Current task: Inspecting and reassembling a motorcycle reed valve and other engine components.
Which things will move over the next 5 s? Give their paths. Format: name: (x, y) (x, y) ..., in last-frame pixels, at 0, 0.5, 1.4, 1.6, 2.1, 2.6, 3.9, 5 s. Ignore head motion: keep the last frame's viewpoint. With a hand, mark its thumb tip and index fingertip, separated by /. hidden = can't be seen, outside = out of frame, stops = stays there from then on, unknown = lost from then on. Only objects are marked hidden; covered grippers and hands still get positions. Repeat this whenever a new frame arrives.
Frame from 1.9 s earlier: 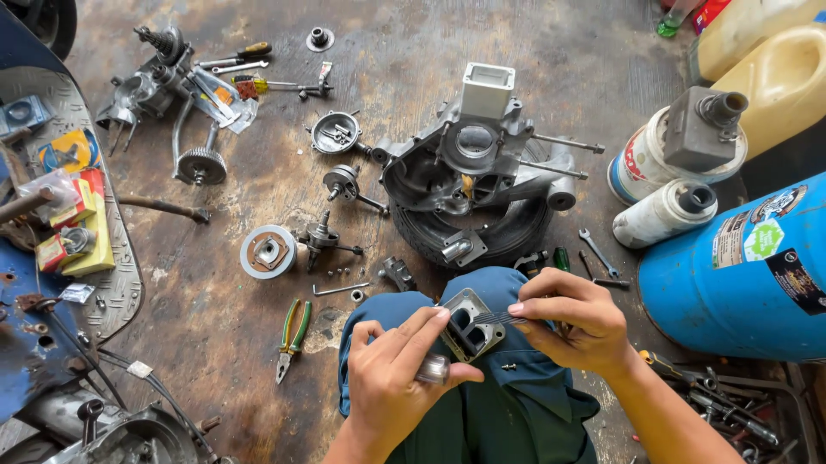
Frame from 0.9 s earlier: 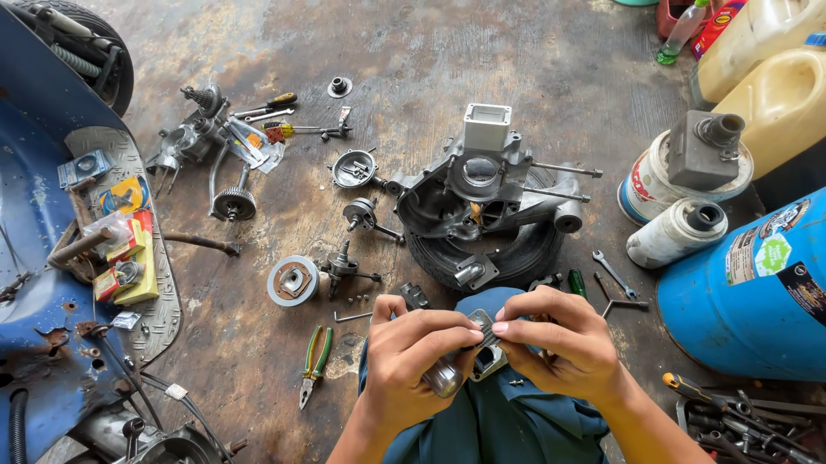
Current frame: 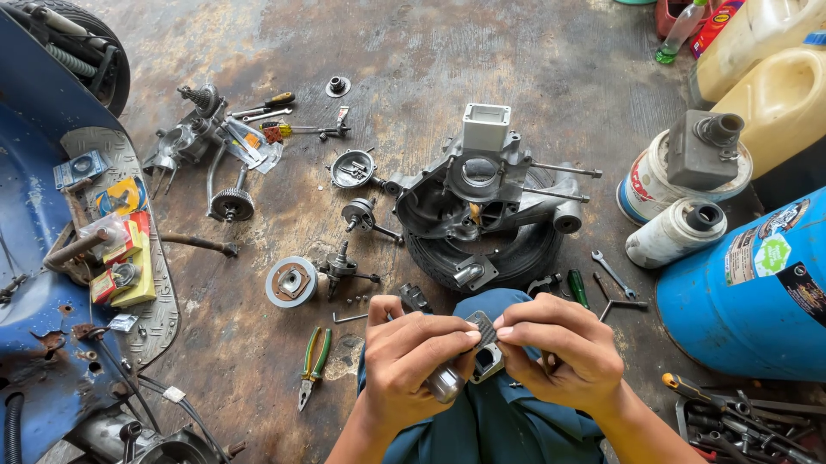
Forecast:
right hand: (499, 342)/(506, 334) (495, 343)/(502, 335) (497, 341)/(503, 338) (499, 343)/(505, 338) (496, 349)/(505, 344) (489, 339)/(495, 332) (494, 340)/(497, 339) (490, 336)/(492, 325)

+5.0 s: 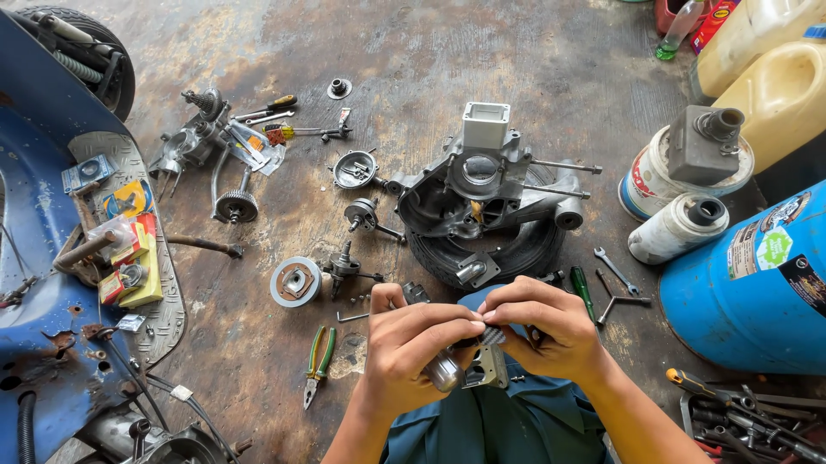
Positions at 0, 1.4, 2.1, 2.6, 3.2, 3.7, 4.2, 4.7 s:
metal reed valve block: (485, 365) (464, 340) (461, 341) (462, 342) (460, 342) (465, 343) stops
black carbon fiber reed petal: (489, 334) (462, 340) (460, 344) (459, 344) (459, 345) (463, 346) stops
clear-handled screwdriver: (443, 371) (426, 372) (422, 372) (423, 372) (422, 374) stops
left hand: (479, 335)/(481, 331) (466, 372)/(445, 318) (467, 372)/(442, 321) (468, 375)/(442, 325) (466, 372)/(450, 335) (464, 374)/(450, 342) stops
right hand: (489, 331)/(491, 319) (493, 351)/(480, 334) (492, 368)/(482, 347) (485, 363)/(475, 344) (487, 364)/(476, 347) (509, 344)/(486, 328) (485, 344)/(479, 332) (484, 347)/(480, 334)

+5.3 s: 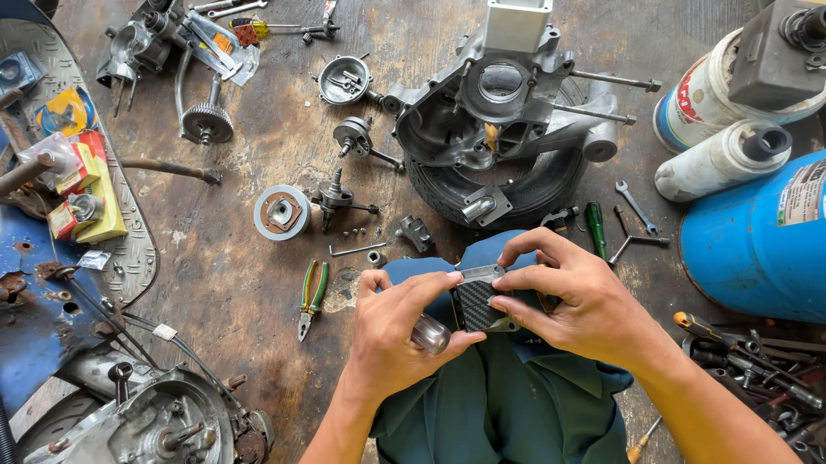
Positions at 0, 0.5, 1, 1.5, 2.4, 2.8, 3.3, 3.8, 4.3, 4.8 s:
metal reed valve block: (481, 300) (482, 299) (484, 298) (485, 297) (487, 295) (493, 308) (493, 315) (501, 321) (488, 324) (473, 324)
black carbon fiber reed petal: (479, 305) (479, 304) (481, 303) (482, 301) (485, 300) (503, 311) (507, 313) (515, 317) (504, 322) (482, 321)
clear-handled screwdriver: (430, 334) (433, 340) (431, 340) (433, 338) (445, 334) (464, 345) (468, 349) (478, 358) (453, 351) (416, 326)
brass reed stopper plate: hidden hidden hidden hidden hidden (566, 291) (562, 291) (561, 291) (562, 292) (543, 292)
left hand: (481, 334)/(457, 278) (480, 330)/(467, 295) (476, 328)/(467, 295) (479, 328)/(468, 294) (490, 320)/(459, 279) (513, 339)/(462, 301) (519, 342)/(464, 304) (525, 343)/(475, 308) (510, 356)/(446, 308) (468, 354)/(432, 291)
right hand: (501, 306)/(501, 292) (503, 304)/(501, 290) (514, 304)/(500, 284) (514, 297)/(499, 284) (511, 302)/(508, 281) (514, 313)/(513, 283) (512, 312)/(508, 286) (516, 313)/(508, 288) (510, 325)/(511, 297) (499, 330)/(509, 299)

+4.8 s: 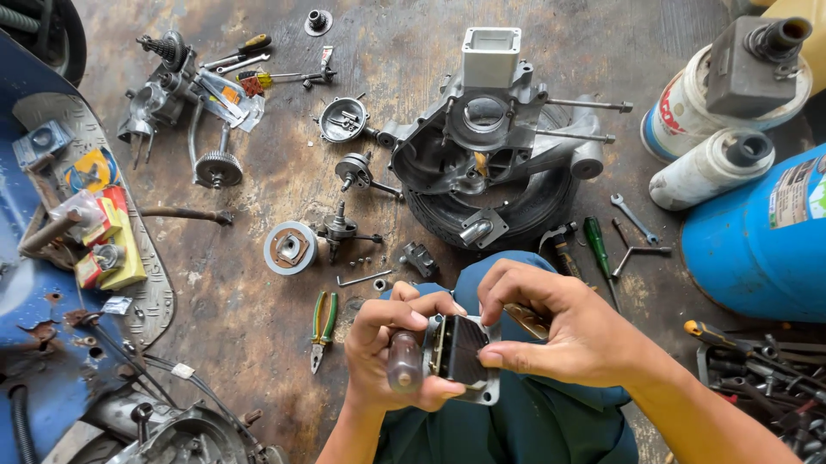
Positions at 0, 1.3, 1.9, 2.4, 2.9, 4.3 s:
metal reed valve block: (462, 356) (453, 354) (457, 359) (464, 360) (465, 351) (466, 340)
black carbon fiber reed petal: (470, 352) (450, 349) (457, 355) (476, 350) (472, 336) (471, 325)
clear-handled screwdriver: (405, 362) (391, 350) (389, 356) (400, 371) (412, 361) (419, 351)
left hand: (459, 386)/(418, 326) (432, 375)/(392, 312) (438, 387)/(396, 316) (459, 395)/(402, 324) (470, 371)/(404, 325) (476, 360)/(406, 322)
right hand: (488, 360)/(495, 328) (475, 365)/(487, 330) (480, 372)/(484, 330) (495, 361)/(481, 321) (489, 345)/(474, 308) (491, 336)/(474, 309)

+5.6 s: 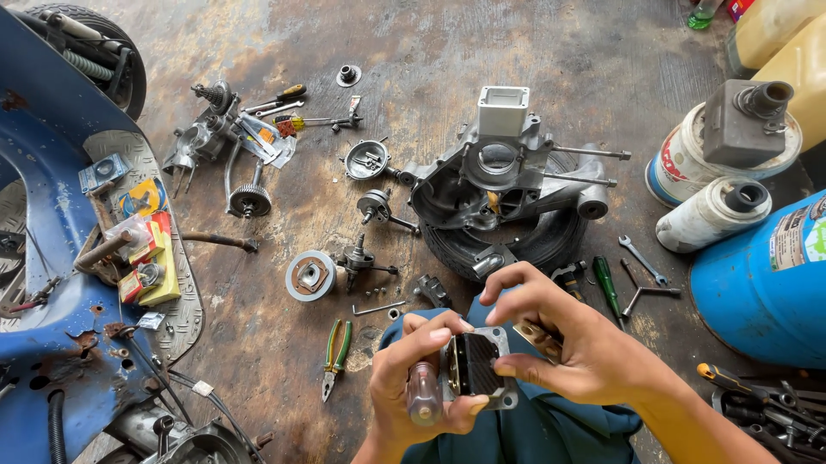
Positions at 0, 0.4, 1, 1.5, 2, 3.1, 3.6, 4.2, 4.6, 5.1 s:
metal reed valve block: (478, 367) (482, 375) (494, 367) (493, 351) (489, 343) (488, 336) (485, 340) (485, 340) (485, 342) (485, 349)
black carbon fiber reed petal: (481, 363) (484, 376) (494, 369) (493, 357) (485, 351) (483, 346) (480, 344) (481, 345) stops
clear-handled screwdriver: (423, 394) (430, 413) (433, 407) (437, 392) (445, 385) (434, 380) stops
brass reed stopper plate: (538, 338) (536, 331) (538, 336) (541, 329) (529, 323) (524, 317) (526, 320) (528, 323) (537, 307) (550, 295)
left hand: (485, 398)/(446, 331) (485, 407)/(473, 370) (494, 407)/(435, 363) (492, 390)/(451, 325) (483, 382)/(480, 322) (479, 373)/(465, 325) (474, 374)/(465, 323) (476, 374)/(465, 329) (472, 374)/(463, 327) (471, 385)/(463, 329)
right hand: (503, 372)/(496, 327) (504, 378)/(483, 322) (518, 371)/(480, 332) (517, 360)/(502, 348) (509, 354)/(493, 338) (500, 343)/(493, 333) (515, 332)/(501, 336) (502, 342)/(507, 341) (508, 319)/(501, 305) (544, 323)/(524, 286)

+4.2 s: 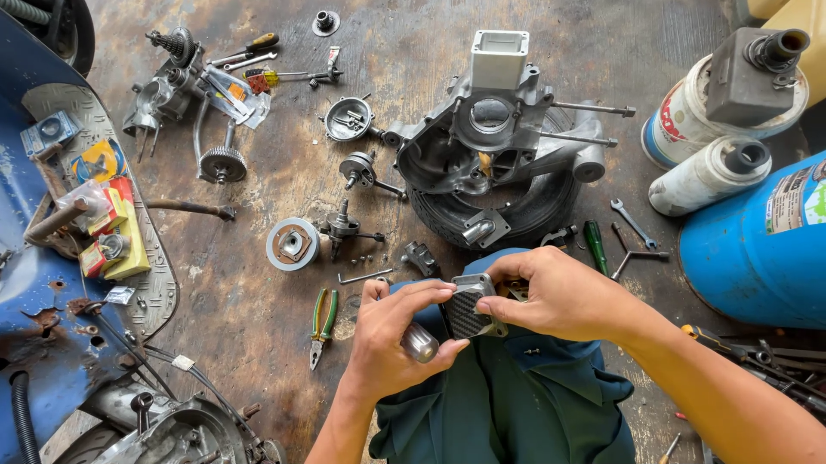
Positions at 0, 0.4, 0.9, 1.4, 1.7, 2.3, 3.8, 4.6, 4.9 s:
clear-handled screwdriver: (418, 342) (416, 341) (419, 342) (410, 348) (386, 362) (341, 262) (516, 171) (502, 142) (496, 140)
brass reed stopper plate: (515, 289) (525, 273) (539, 260) (531, 275) (537, 257) (516, 233) hidden hidden (546, 166)
left hand: (460, 341)/(449, 295) (456, 341)/(447, 294) (455, 352)/(448, 296) (468, 373)/(436, 284) (414, 389)/(390, 336) (348, 278)/(336, 252) (433, 206)/(442, 197) (432, 207)/(441, 198) (422, 204)/(431, 191)
right hand: (487, 308)/(493, 308) (494, 285)/(488, 271) (531, 289)/(512, 252) (519, 295)/(496, 265) (528, 284)/(513, 241) (511, 258)/(496, 217) (524, 188)/(531, 166) (506, 160)/(516, 129) (523, 158)/(530, 149)

